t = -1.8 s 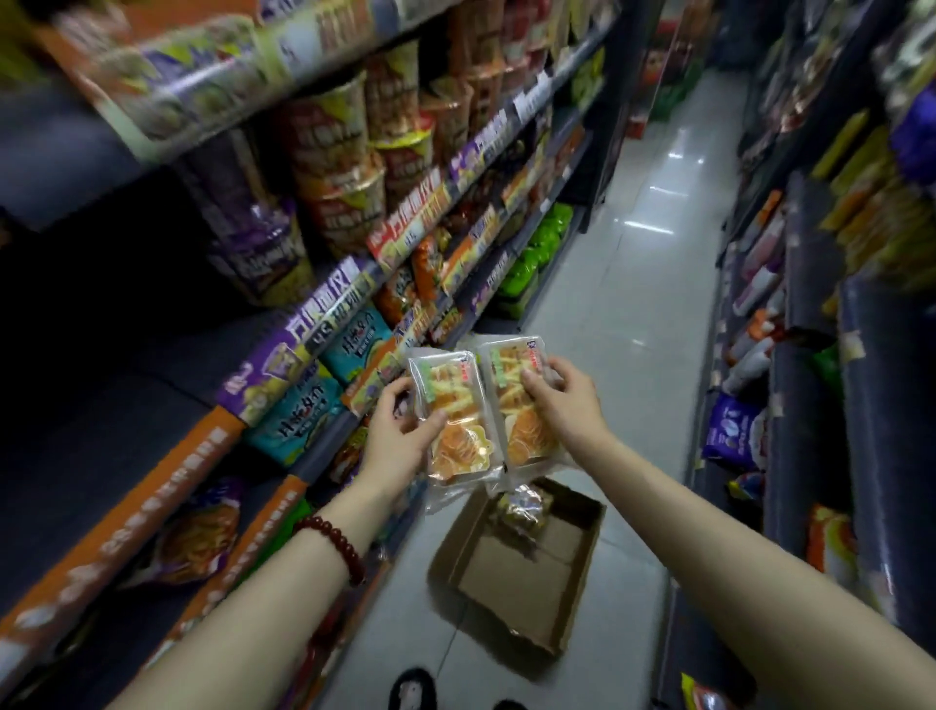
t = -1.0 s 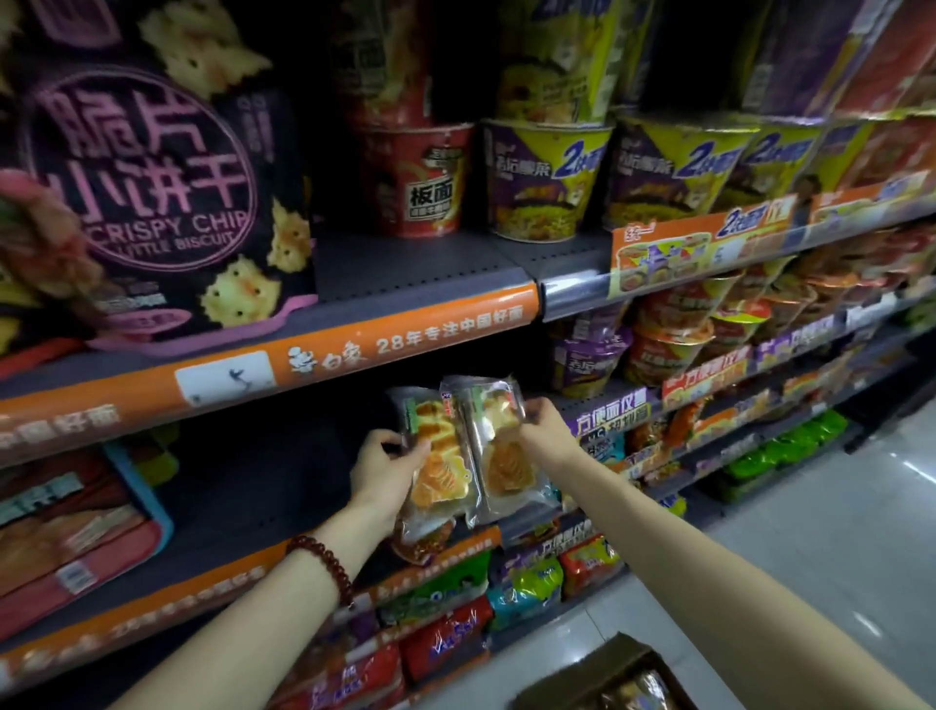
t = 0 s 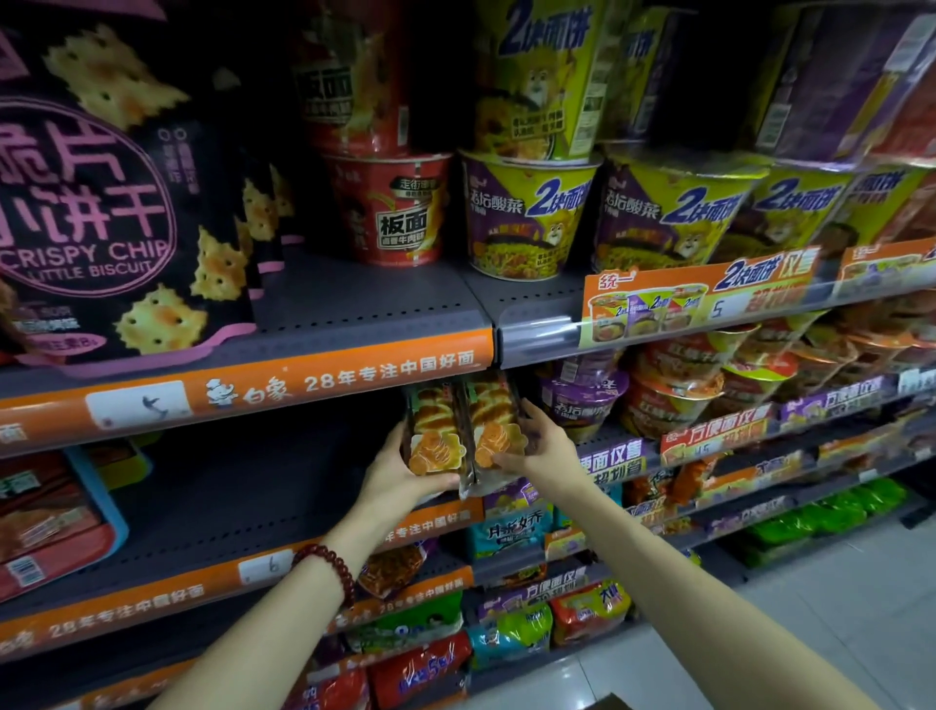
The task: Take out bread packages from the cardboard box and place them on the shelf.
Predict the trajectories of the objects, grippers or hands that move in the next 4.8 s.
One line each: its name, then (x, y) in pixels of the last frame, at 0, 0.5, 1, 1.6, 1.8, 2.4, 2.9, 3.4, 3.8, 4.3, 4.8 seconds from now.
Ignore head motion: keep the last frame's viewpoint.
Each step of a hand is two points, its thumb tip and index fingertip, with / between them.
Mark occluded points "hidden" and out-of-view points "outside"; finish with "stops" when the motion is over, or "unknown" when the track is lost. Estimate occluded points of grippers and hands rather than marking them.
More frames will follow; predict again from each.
left hand: (464, 479)/(421, 418) (467, 486)/(424, 431) (453, 494)/(426, 450) (629, 542)/(613, 523) (704, 615)/(689, 594) outside outside outside outside outside outside
right hand: (492, 455)/(523, 398) (499, 456)/(513, 408) (514, 466)/(520, 437) (641, 553)/(644, 548) (731, 646)/(732, 646) outside outside outside outside outside outside

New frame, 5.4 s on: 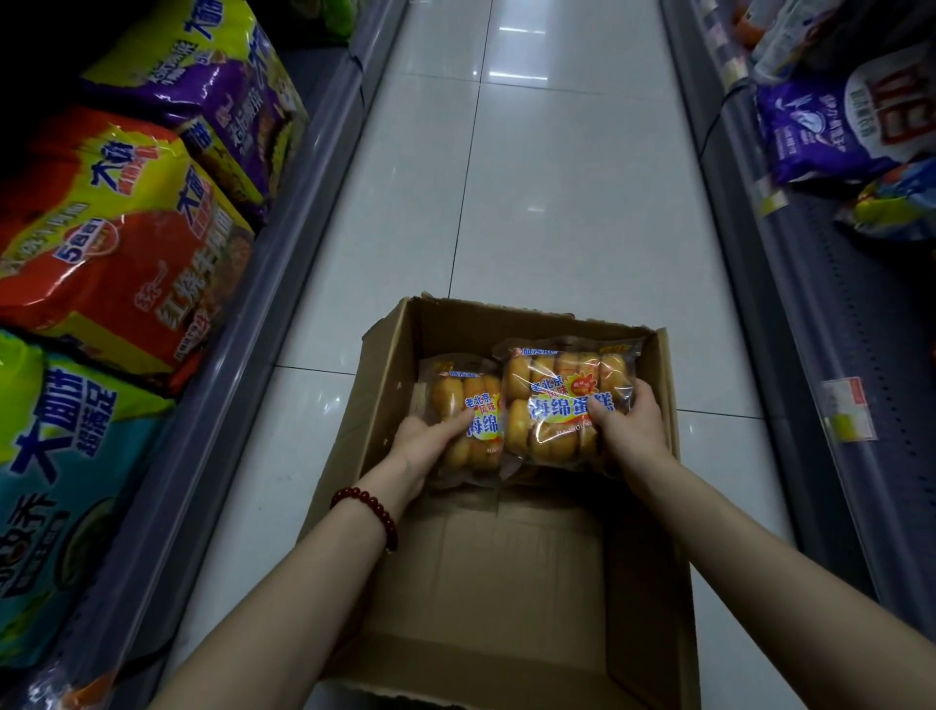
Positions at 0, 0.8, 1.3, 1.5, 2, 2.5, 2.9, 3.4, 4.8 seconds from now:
clear sponge cake pack with blue lettering: (567, 404) (621, 361) hidden hidden hidden hidden hidden hidden hidden
left hand: (478, 415)/(450, 414) (487, 400)/(438, 392) unknown
right hand: (590, 396)/(617, 375) (654, 365)/(663, 348) unknown

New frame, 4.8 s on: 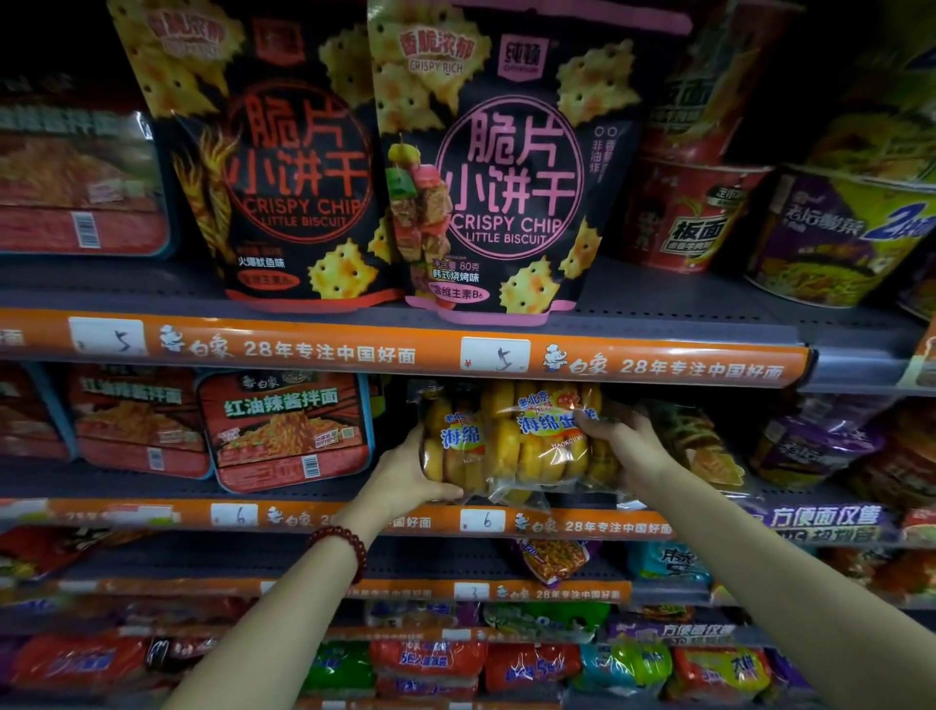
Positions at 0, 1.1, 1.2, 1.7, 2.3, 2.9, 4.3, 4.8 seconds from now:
clear sponge cake pack with blue lettering: (547, 430) (491, 434) (491, 436) (488, 434) (513, 428) (540, 434) (553, 442) (553, 442)
black and red biscuit bag: (285, 161) (285, 161) (285, 161) (285, 161) (285, 161) (285, 161) (324, 193) (289, 186)
black and pink biscuit bag: (509, 168) (509, 168) (509, 168) (509, 168) (509, 168) (509, 168) (508, 187) (513, 189)
left hand: (468, 497)/(440, 423) (438, 514)/(423, 450) (435, 514)/(423, 450) (439, 522)/(427, 450) (469, 419)/(457, 415) (515, 440)/(497, 421) (239, 176)/(203, 159) (232, 213)/(215, 172)
right hand: (567, 413)/(582, 400) (505, 442)/(535, 389) (509, 468)/(540, 401) (513, 460)/(544, 401) (549, 441)/(566, 410) (587, 453)/(608, 424) (518, 216)/(579, 186) (531, 226)/(558, 183)

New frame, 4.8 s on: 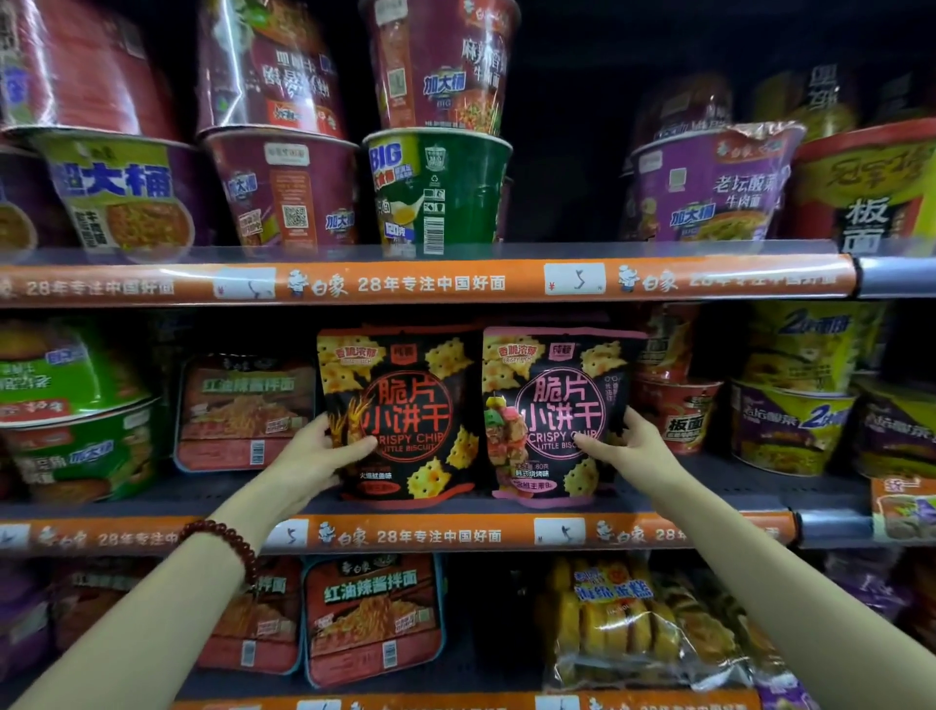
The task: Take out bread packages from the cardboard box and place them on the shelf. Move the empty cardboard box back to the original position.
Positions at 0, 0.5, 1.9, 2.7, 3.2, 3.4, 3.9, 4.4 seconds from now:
black and red biscuit bag: (401, 414) (416, 412) (420, 412) hidden hidden hidden hidden hidden
left hand: (381, 441)/(368, 415) (411, 446)/(390, 414) (685, 594)/(670, 583) outside outside outside outside outside
right hand: (573, 437)/(584, 407) (560, 444)/(579, 410) (751, 594)/(759, 581) outside outside outside outside outside

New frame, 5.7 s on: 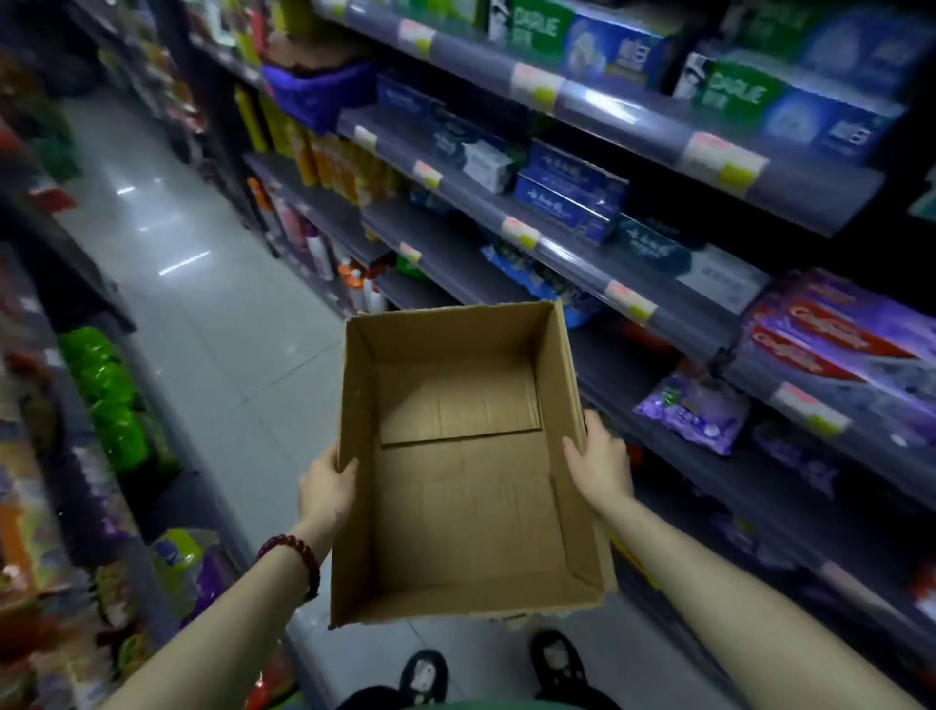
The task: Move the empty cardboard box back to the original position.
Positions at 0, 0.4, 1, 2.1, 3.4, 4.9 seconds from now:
open brown cardboard box: (462, 463) (535, 526) outside outside hidden hidden
left hand: (352, 458)/(348, 445) (427, 462)/(432, 449) (728, 614)/(735, 597) outside unknown
right hand: (567, 438)/(576, 416) (667, 550)/(691, 530) outside unknown

